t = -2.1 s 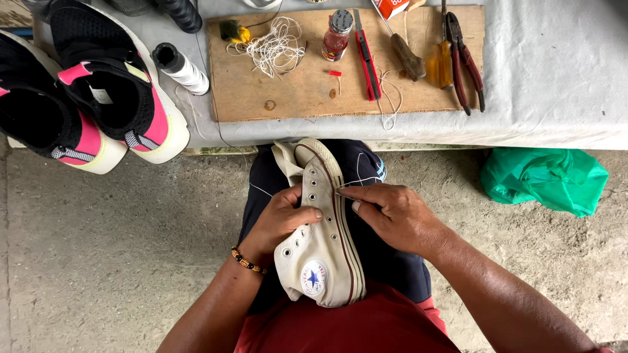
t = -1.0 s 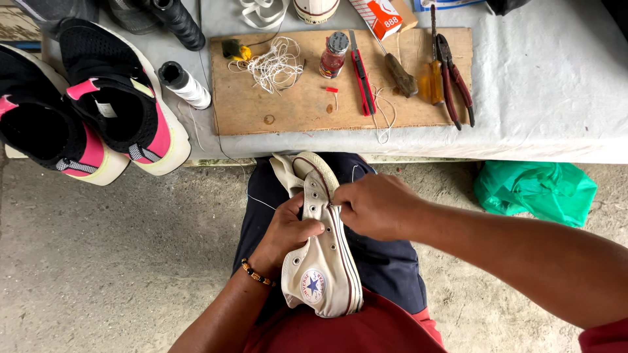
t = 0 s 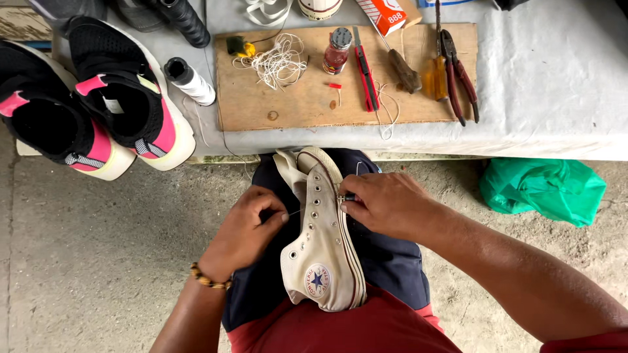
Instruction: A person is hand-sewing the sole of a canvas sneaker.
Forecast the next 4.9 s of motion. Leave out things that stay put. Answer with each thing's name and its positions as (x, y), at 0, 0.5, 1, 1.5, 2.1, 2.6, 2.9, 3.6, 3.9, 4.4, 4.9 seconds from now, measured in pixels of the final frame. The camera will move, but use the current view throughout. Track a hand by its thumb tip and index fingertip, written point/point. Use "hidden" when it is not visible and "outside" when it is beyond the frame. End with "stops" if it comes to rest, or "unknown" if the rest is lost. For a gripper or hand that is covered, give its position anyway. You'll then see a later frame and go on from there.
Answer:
dark-handled stitching awl: (350, 198) (345, 198) (349, 199) (355, 201) (362, 200) (364, 199) (368, 199) (439, 208) (389, 211) (357, 193) (442, 178)
white stitching thread: (294, 213) (356, 170) (343, 196) (341, 195) (342, 194) (341, 195) (347, 191) (386, 200) (369, 183) (350, 158) (383, 180)
left hand: (288, 217)/(285, 214) (309, 199)/(314, 197) (322, 203)/(322, 200) (322, 199)/(325, 189) (266, 198)/(267, 191) (272, 197)/(275, 188) (274, 197)/(276, 189) (355, 197)/(349, 201) (364, 166)/(365, 165) (357, 154)/(360, 148) (357, 192)/(361, 187)
right hand: (346, 201)/(344, 191) (340, 198)/(346, 192) (338, 202)/(355, 195) (341, 203)/(338, 201) (355, 204)/(348, 196) (354, 197)/(345, 188) (359, 199)/(353, 190) (428, 227)/(412, 207) (375, 219)/(373, 221) (338, 195)/(355, 200) (401, 182)/(405, 168)

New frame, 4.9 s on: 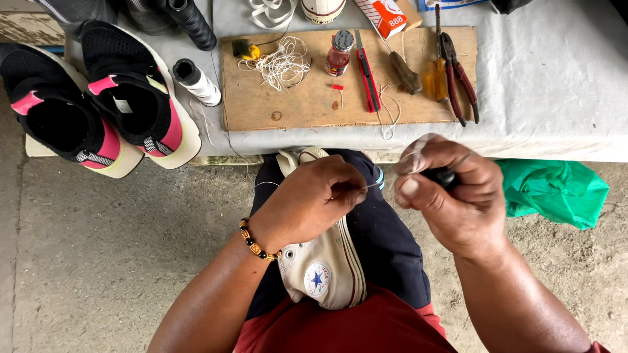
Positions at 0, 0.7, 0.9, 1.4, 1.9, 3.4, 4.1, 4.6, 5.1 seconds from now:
dark-handled stitching awl: (441, 177) (378, 199) (362, 196) (365, 199) (361, 200) (367, 213) (348, 207) stops
white stitching thread: (384, 178) (358, 172) (346, 186) (356, 186) (358, 184) (363, 170) (363, 170) (363, 170) (300, 205)
left hand: (358, 192)/(363, 187) (289, 187)/(292, 180) (301, 207)/(292, 204) (320, 205)/(320, 200) (324, 207)/(332, 205) (335, 204)/(334, 199) (338, 205)/(333, 196) (337, 201)/(336, 195) (287, 210)/(289, 207)
right hand: (401, 181)/(405, 168) (364, 202)/(367, 191) (351, 199)/(347, 184) (351, 199)/(348, 193) (347, 196)/(343, 192) (357, 211)/(343, 199) (347, 205)/(337, 207) (344, 213)/(348, 208) (348, 204)/(347, 195)

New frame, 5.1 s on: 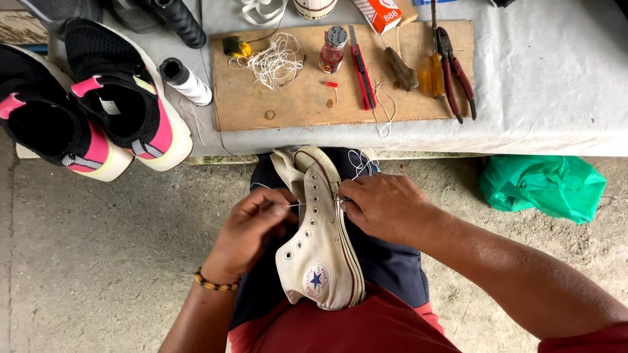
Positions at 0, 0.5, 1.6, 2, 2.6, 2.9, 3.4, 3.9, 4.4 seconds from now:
dark-handled stitching awl: (344, 200) (340, 198) (366, 210) (363, 199) (367, 202) (365, 206) (431, 218) (367, 197) (446, 168)
white stitching thread: (295, 205) (358, 164) (347, 189) (348, 184) (347, 187) (348, 187) (383, 195) (374, 162) (390, 171)
left hand: (282, 209)/(285, 206) (315, 200)/(319, 195) (288, 204)/(288, 196) (261, 194)/(260, 182) (270, 196)/(266, 175) (276, 195)/(272, 174) (351, 200)/(348, 201) (371, 163)/(375, 168) (355, 196)/(358, 195)
right hand: (345, 202)/(343, 193) (339, 204)/(346, 196) (359, 196)/(349, 204) (350, 200)/(344, 187) (358, 202)/(351, 193) (356, 207)/(348, 202) (446, 217)/(416, 197) (345, 200)/(356, 207) (411, 172)/(410, 160)

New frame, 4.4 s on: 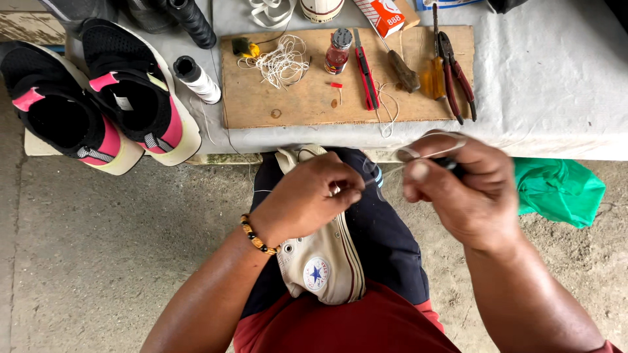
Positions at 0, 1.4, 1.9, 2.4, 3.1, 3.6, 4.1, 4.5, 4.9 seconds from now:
dark-handled stitching awl: (446, 165) (358, 199) (354, 199) (368, 208) (368, 214) (346, 209) (345, 206) stops
white stitching thread: (392, 168) (352, 179) (351, 175) (355, 168) (355, 168) (355, 168) (355, 168) (355, 168) (288, 200)
left hand: (359, 194)/(361, 192) (323, 202)/(328, 201) (326, 209)/(332, 208) (334, 203)/(335, 199) (332, 203)/(332, 197) (335, 207)/(333, 200) (331, 208)/(328, 201) (333, 206)/(330, 197) (266, 200)/(273, 204)
right hand: (413, 168)/(412, 156) (347, 201)/(346, 197) (344, 199)/(342, 197) (362, 213)/(346, 203) (359, 213)/(345, 200) (348, 210)/(352, 210) (340, 208)/(347, 210) (341, 211)/(352, 208) (346, 205)/(345, 197)

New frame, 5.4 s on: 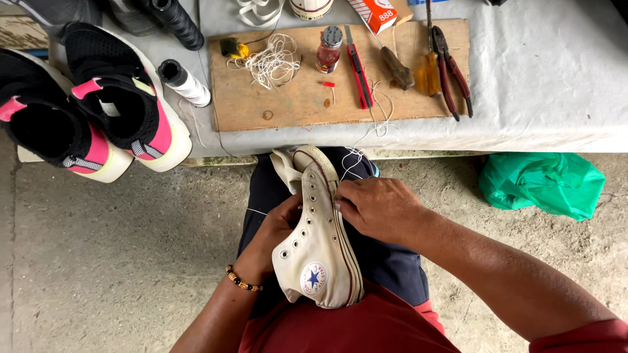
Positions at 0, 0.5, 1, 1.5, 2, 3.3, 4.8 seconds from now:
dark-handled stitching awl: (339, 201) (341, 201) (345, 202) (360, 220) (358, 205) (371, 200) (364, 182)
white stitching thread: (351, 164) (278, 202) (349, 163) (345, 172) (339, 191) (347, 179) (353, 158)
left hand: (325, 216)/(327, 195) (247, 193)/(256, 200) (324, 210)/(325, 201) (313, 216)/(308, 218) (253, 189)/(242, 204) (300, 173)/(305, 164) (339, 156)/(349, 128)
right hand: (341, 201)/(344, 198) (339, 200)/(343, 200) (337, 202)/(350, 197) (345, 199)/(339, 215) (352, 210)/(344, 202) (366, 204)/(360, 194) (342, 185)/(348, 193)

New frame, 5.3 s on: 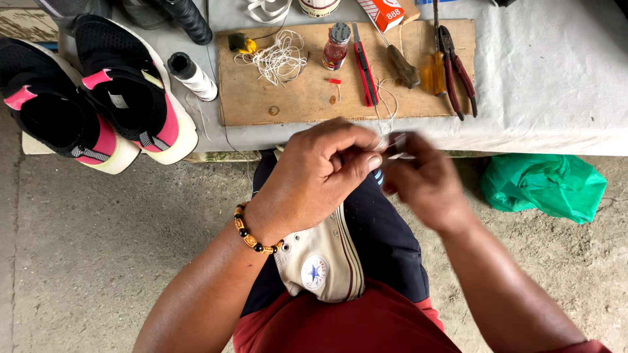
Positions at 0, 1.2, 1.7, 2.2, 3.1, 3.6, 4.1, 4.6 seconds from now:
dark-handled stitching awl: (396, 150) (358, 196) (355, 196) (375, 204) (365, 211) (363, 211) (358, 208) (350, 204)
white stitching thread: (388, 147) (345, 182) (341, 183) (345, 173) stops
left hand: (378, 160)/(379, 150) (325, 201)/(328, 199) (318, 211)/(325, 213) (325, 209)/(328, 207) (327, 206)/(325, 205) (329, 203)/(327, 203) (332, 204)/(330, 200) (335, 206)/(331, 200)
right hand: (384, 163)/(383, 152) (345, 195)/(346, 195) (343, 195)/(343, 196) (375, 209)/(381, 208) (357, 212)/(343, 198) (358, 207)/(339, 198) (356, 207)/(339, 201) (348, 202)/(335, 203)

